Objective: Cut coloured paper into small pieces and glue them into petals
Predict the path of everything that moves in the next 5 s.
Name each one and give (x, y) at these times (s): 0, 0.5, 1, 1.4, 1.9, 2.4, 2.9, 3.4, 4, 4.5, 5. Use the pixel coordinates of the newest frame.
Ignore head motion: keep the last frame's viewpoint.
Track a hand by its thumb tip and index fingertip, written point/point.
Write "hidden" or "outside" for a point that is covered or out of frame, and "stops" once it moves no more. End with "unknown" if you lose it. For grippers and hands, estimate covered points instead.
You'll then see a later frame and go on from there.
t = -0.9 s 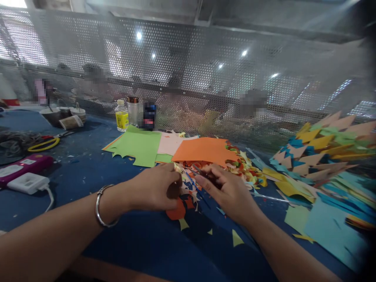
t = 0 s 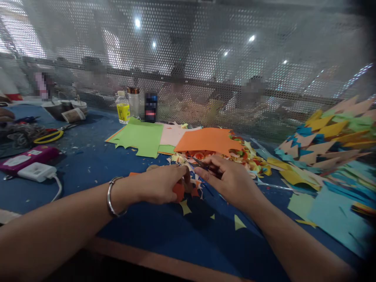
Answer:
dark thread snips: (207, 167) (201, 180) (199, 195) (201, 194) (208, 178) (212, 169) (206, 173) (206, 175) (211, 170) (225, 155) (231, 151)
green paper sheet with scalloped edge: (140, 138) (140, 138) (140, 138) (140, 138) (140, 138) (140, 138) (143, 138) (143, 136) (149, 138) (178, 139) (191, 150)
orange paper circle: (178, 190) (174, 155) (156, 191) stops
small brown cardboard disc: (177, 178) (177, 178) (186, 189) (186, 188) (191, 179) (196, 169) (191, 173) (191, 174) (193, 171) (209, 156) (209, 156)
left hand: (174, 196)/(184, 186) (183, 161)/(184, 160) (168, 169)/(169, 171) (167, 166)/(175, 161) (186, 188)/(188, 181) (163, 149)/(166, 143) (136, 143)/(123, 135) (156, 157)/(145, 136) (156, 143)/(156, 141) (170, 148)/(182, 148) (181, 161)/(187, 163)
right hand: (196, 170)/(201, 171) (190, 183)/(197, 187) (187, 202)/(194, 201) (190, 200)/(198, 200) (193, 181)/(203, 184) (198, 171)/(202, 173) (195, 175)/(202, 181) (196, 176)/(205, 183) (195, 172)/(197, 175) (210, 152)/(210, 159) (212, 153)/(218, 158)

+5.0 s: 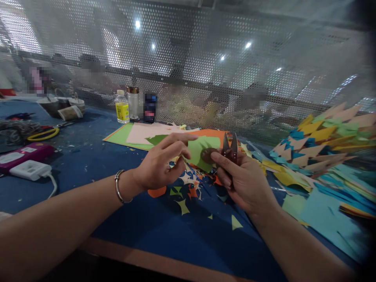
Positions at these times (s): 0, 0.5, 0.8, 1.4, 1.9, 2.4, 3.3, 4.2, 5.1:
dark thread snips: (230, 151) (228, 153) (221, 156) (220, 157) (222, 155) (217, 156) (204, 164) (205, 166) (202, 168)
green paper sheet with scalloped edge: hidden (194, 152) (180, 152) (183, 150) (183, 150) hidden hidden hidden hidden
small brown cardboard disc: (209, 156) (207, 158) (202, 163) (200, 162) (200, 161) (196, 160) (192, 156) hidden (191, 165)
left hand: (181, 160)/(187, 163) (190, 140)/(199, 160) (192, 150)/(197, 156) (192, 145)/(199, 155) (190, 143)/(198, 152) (200, 159)/(198, 152) (194, 154)/(194, 150) unknown
right hand: (212, 153)/(217, 158) (210, 155)/(216, 157) (202, 160)/(207, 161) (202, 160)/(207, 160) (202, 160)/(208, 157) (204, 158)/(206, 155) (202, 158)/(205, 171) (202, 161)/(206, 175) (198, 166)/(207, 180)

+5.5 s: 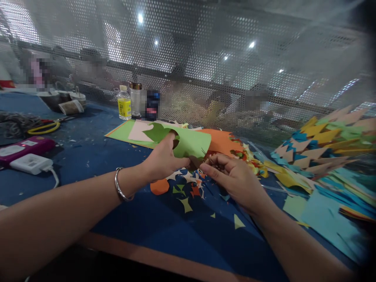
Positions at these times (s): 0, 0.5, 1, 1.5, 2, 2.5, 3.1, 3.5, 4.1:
dark thread snips: (211, 163) (222, 158) (206, 160) (207, 162) (209, 165) (213, 168) (210, 167) (209, 167) (208, 164)
green paper sheet with scalloped edge: (184, 142) (185, 145) (178, 139) (178, 136) (177, 135) (181, 137) (180, 140) (182, 142) (179, 140)
small brown cardboard disc: (193, 164) (199, 163) (190, 153) (191, 154) (189, 151) (195, 158) stops
left hand: (195, 161)/(190, 141) (208, 166)/(204, 152) (196, 155)/(195, 153) (198, 154)/(193, 153) (196, 152)/(193, 151) (203, 160)/(200, 158) (204, 165)/(200, 163) (203, 164)/(198, 164) (200, 163)/(199, 164)
right hand: (201, 165)/(207, 173) (206, 161)/(206, 164) (209, 156)/(202, 169) (209, 155)/(206, 175) (209, 156)/(206, 177) (209, 155)/(206, 176) (207, 157)/(207, 177) (207, 157)/(209, 178) (207, 158)/(211, 179)

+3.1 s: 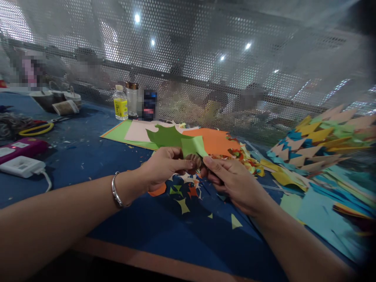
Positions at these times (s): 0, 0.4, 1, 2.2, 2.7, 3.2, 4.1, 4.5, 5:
left hand: (200, 165)/(197, 164) (199, 165)/(194, 164) (196, 164)/(195, 164) (201, 162)/(200, 160) (199, 164)/(203, 163) (193, 166)/(201, 169) (193, 169)/(195, 175) (192, 169)/(194, 175) (189, 171)/(194, 176)
right hand: (203, 157)/(203, 178) (204, 158)/(205, 178) (204, 159)/(207, 179) (207, 159)/(210, 177) (205, 160)/(210, 178) (203, 162)/(209, 180) (201, 165)/(209, 183) stops

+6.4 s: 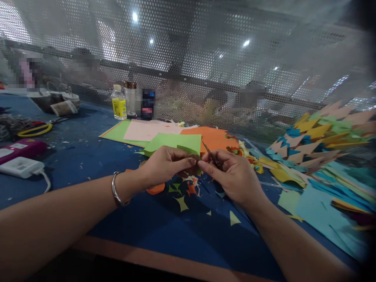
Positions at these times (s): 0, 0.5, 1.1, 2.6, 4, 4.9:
dark thread snips: (213, 157) (201, 157) (201, 160) (200, 158) (204, 161) (211, 167)
small brown cardboard disc: (193, 163) (187, 155) (193, 163) (193, 161) (190, 185) (183, 193)
left hand: (197, 162)/(198, 169) (191, 152)/(193, 158) (198, 163)/(197, 173) (198, 163)/(192, 174) (195, 189)/(197, 190) unknown
right hand: (198, 163)/(204, 167) (203, 156)/(203, 173) (202, 159)/(207, 176) (204, 160)/(207, 178) (205, 157)/(210, 174) (196, 163)/(206, 175)

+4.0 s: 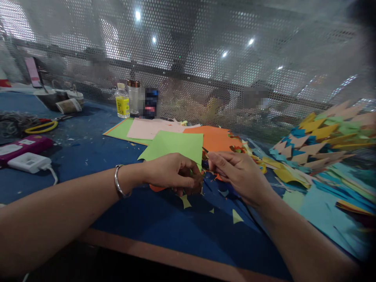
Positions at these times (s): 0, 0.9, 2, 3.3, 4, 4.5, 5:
dark thread snips: (209, 159) (215, 164) (205, 181) (209, 200) stops
green paper sheet with scalloped edge: (175, 146) hidden (121, 135) stops
orange paper circle: (157, 188) (157, 188) (158, 184) (190, 161) (194, 161) (195, 161) (200, 160)
small brown cardboard disc: (194, 183) (187, 191) stops
right hand: (209, 155)/(214, 173) (200, 161)/(210, 173) (197, 182)/(206, 188) (203, 168)/(200, 164) (206, 164)/(206, 167) (205, 164)/(205, 166) (205, 162)/(208, 166)

